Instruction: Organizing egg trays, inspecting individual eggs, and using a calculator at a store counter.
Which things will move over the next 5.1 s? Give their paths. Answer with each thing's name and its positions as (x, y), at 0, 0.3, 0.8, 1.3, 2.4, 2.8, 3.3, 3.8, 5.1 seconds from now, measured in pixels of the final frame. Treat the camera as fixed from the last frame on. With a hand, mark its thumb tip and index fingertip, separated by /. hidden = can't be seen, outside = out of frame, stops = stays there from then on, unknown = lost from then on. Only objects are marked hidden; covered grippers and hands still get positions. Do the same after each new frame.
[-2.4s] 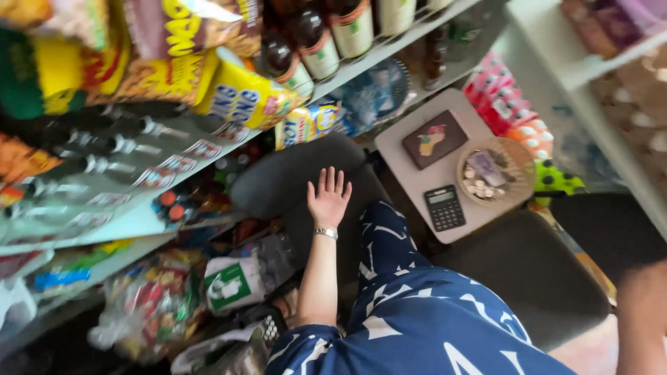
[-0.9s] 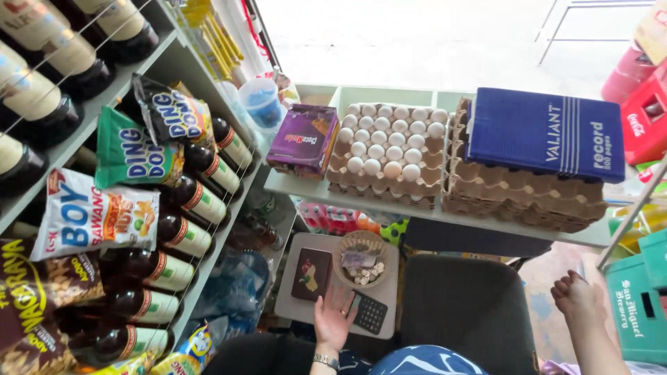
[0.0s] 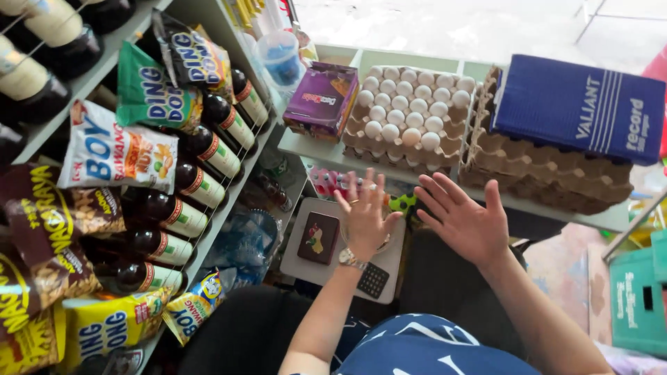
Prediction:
left hand: (403, 214)/(383, 174) (443, 272)/(434, 217) (438, 250)/(432, 196) (440, 274)/(440, 216) (440, 282)/(444, 233) (442, 287)/(447, 237) (441, 279)/(440, 233) (426, 270)/(420, 228) (437, 271)/(437, 232)
right hand: (497, 181)/(438, 175) (485, 184)/(428, 176) (479, 197)/(426, 191) (468, 207)/(417, 207) (447, 221)/(400, 221) (448, 220)/(405, 221) (439, 220)/(397, 221) (432, 222)/(393, 221) (447, 231)/(419, 235)

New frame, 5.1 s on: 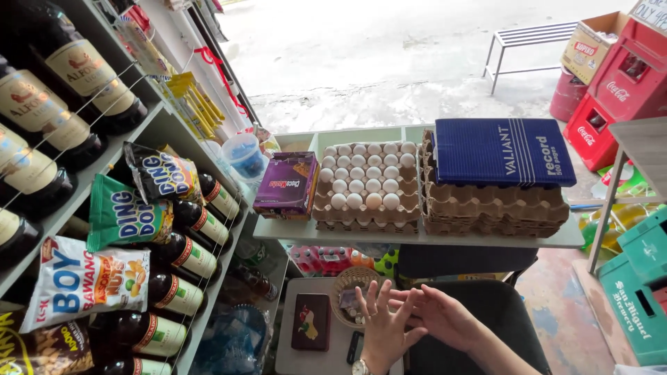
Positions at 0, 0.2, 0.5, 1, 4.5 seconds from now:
left hand: (427, 331)/(415, 290) (426, 330)/(416, 290) (387, 306)/(364, 270) (395, 321)/(379, 283) outside
right hand: (423, 287)/(399, 297) (421, 291)/(398, 298) (427, 292)/(406, 295) (419, 298)/(404, 305) outside

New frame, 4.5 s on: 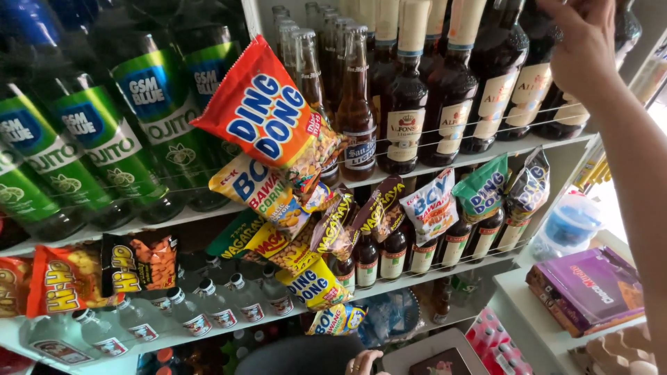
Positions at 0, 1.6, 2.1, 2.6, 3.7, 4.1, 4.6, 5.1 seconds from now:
left hand: (384, 360)/(383, 351) outside outside outside outside outside outside outside
right hand: (576, 47)/(543, 0) (540, 62)/(517, 54) unknown

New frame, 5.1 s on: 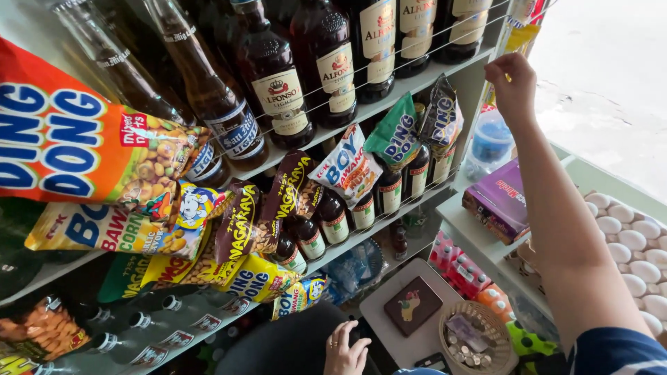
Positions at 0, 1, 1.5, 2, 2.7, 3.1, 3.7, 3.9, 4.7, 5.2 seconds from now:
left hand: (365, 348)/(370, 341) (361, 348)/(367, 340) (361, 343)/(365, 337) (365, 342)/(370, 335) (368, 342)/(373, 338) (420, 335)/(419, 328) outside outside outside outside
right hand: (490, 68)/(493, 66) (487, 57)/(488, 62) (490, 51)/(484, 49) (491, 51)/(489, 51) (482, 143)/(478, 150) (436, 313)/(435, 316) outside outside outside outside

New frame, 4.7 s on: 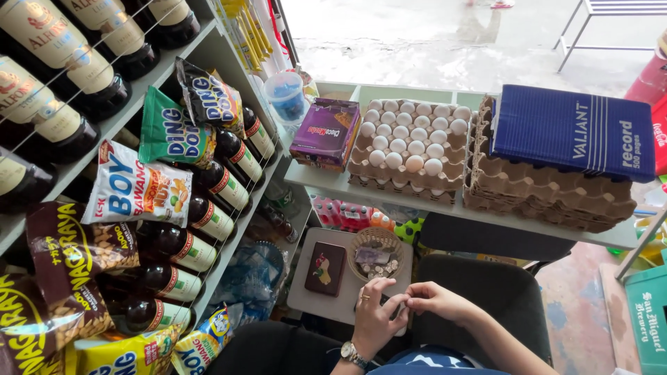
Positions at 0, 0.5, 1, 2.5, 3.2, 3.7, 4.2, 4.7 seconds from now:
left hand: (405, 304)/(404, 296) (405, 305)/(402, 297) (408, 303)/(405, 297) (398, 314)/(397, 300) (394, 319)/(395, 304) (388, 317)/(388, 303) (378, 331)/(382, 321) (390, 313)/(389, 306)
right hand: (404, 302)/(405, 307) (403, 302)/(403, 307) (405, 300)/(405, 305) outside outside (495, 319)/(495, 315) (425, 307)/(422, 306) (393, 310)/(393, 310)

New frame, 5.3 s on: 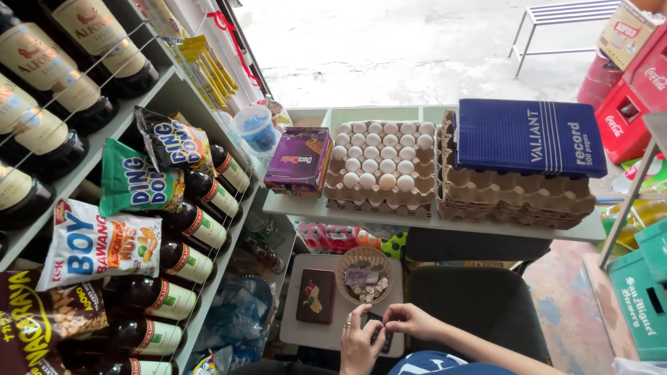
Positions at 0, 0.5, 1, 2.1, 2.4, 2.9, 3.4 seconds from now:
left hand: (384, 329)/(380, 328) (377, 341)/(374, 339) (381, 336)/(377, 336) (394, 333)/(392, 327) (393, 337)/(389, 336) (391, 340)/(388, 339) (404, 339)/(400, 340)
right hand: (382, 326)/(383, 325) (376, 338)/(377, 341) (380, 333)/(383, 339) (393, 332)/(396, 337) (393, 335)/(392, 342) (391, 338)/(393, 346) (403, 338)/(403, 341)

